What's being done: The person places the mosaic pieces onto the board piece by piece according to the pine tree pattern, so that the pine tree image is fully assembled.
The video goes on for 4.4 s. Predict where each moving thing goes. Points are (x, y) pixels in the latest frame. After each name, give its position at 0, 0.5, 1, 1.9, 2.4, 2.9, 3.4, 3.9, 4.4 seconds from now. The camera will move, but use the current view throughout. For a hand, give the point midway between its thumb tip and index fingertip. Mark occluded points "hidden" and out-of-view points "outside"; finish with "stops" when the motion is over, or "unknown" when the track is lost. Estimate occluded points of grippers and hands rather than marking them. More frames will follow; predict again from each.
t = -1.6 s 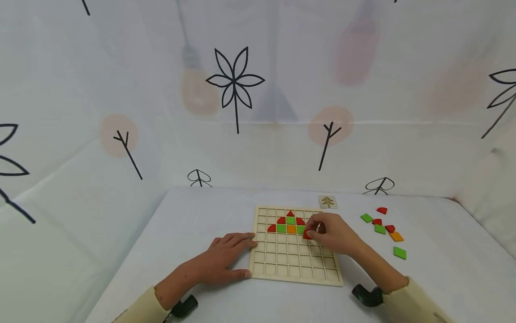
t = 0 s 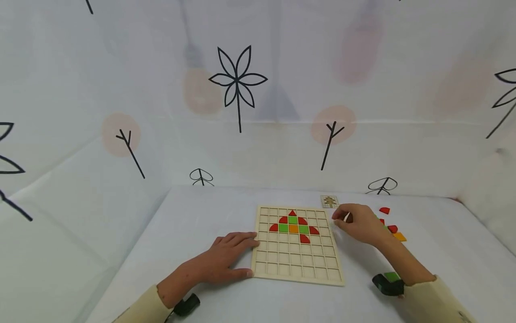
green square mosaic piece: (383, 230) (383, 230) (383, 230) (381, 229) (360, 226) (329, 229) (305, 232) (297, 236) (295, 236)
right hand: (341, 223) (377, 224) (392, 228) (388, 233) (366, 228) (334, 229) (312, 232) (303, 235) (300, 234)

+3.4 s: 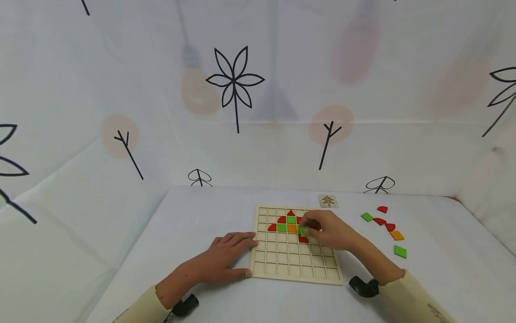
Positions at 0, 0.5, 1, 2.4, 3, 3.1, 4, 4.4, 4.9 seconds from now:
green square mosaic piece: (303, 231) (296, 236) stops
right hand: (310, 231) (302, 234) (299, 234) (298, 234) (299, 234) (300, 234) (364, 224) (385, 220) (390, 224)

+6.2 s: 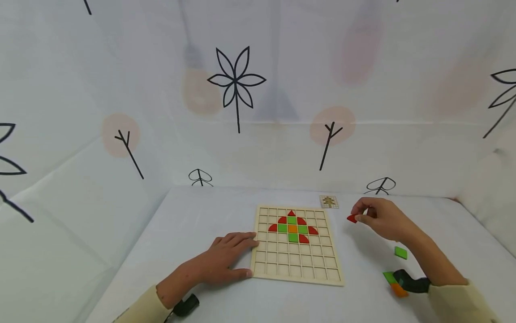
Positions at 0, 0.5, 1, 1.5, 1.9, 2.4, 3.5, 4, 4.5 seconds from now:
red quarter-circle mosaic piece: (352, 219) (326, 222) (303, 225) (287, 232) (283, 237) stops
right hand: (362, 219) (335, 220) (310, 223) (294, 229) (290, 234) (290, 235) (340, 227) (378, 226) (402, 222)

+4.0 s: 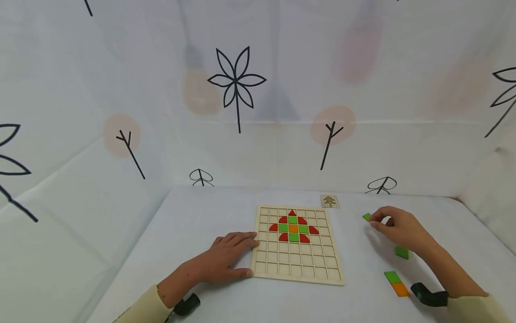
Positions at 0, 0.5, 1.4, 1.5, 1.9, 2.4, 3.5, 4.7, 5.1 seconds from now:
red quarter-circle mosaic piece: (393, 228) (393, 228) (386, 228) (386, 228) (385, 226) (379, 222) (332, 234) (316, 249) (317, 249)
right hand: (379, 225) (403, 222) (400, 227) (399, 227) (396, 226) (389, 223) (338, 234) (325, 249) (333, 242)

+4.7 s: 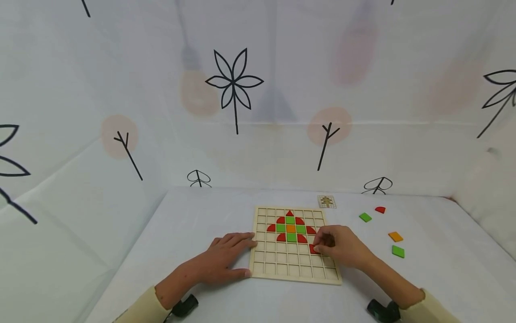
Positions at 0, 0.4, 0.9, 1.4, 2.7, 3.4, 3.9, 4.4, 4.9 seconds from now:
red quarter-circle mosaic piece: (381, 209) (381, 209) (381, 209) hidden (380, 210) (354, 211) (322, 220) (299, 227) (284, 234)
right hand: (322, 248) (330, 241) (349, 228) (372, 213) (392, 209) (364, 209) (331, 218) (307, 226) (291, 236)

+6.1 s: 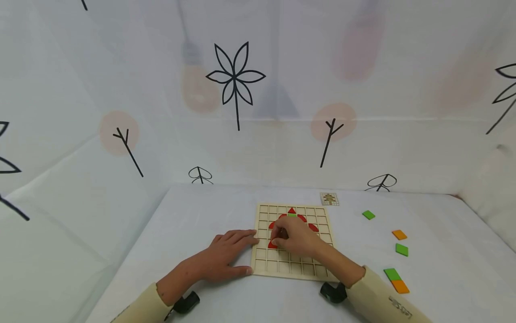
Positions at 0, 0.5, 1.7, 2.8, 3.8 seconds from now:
right hand: (280, 242) (281, 240) (348, 213) (376, 215) (365, 217)

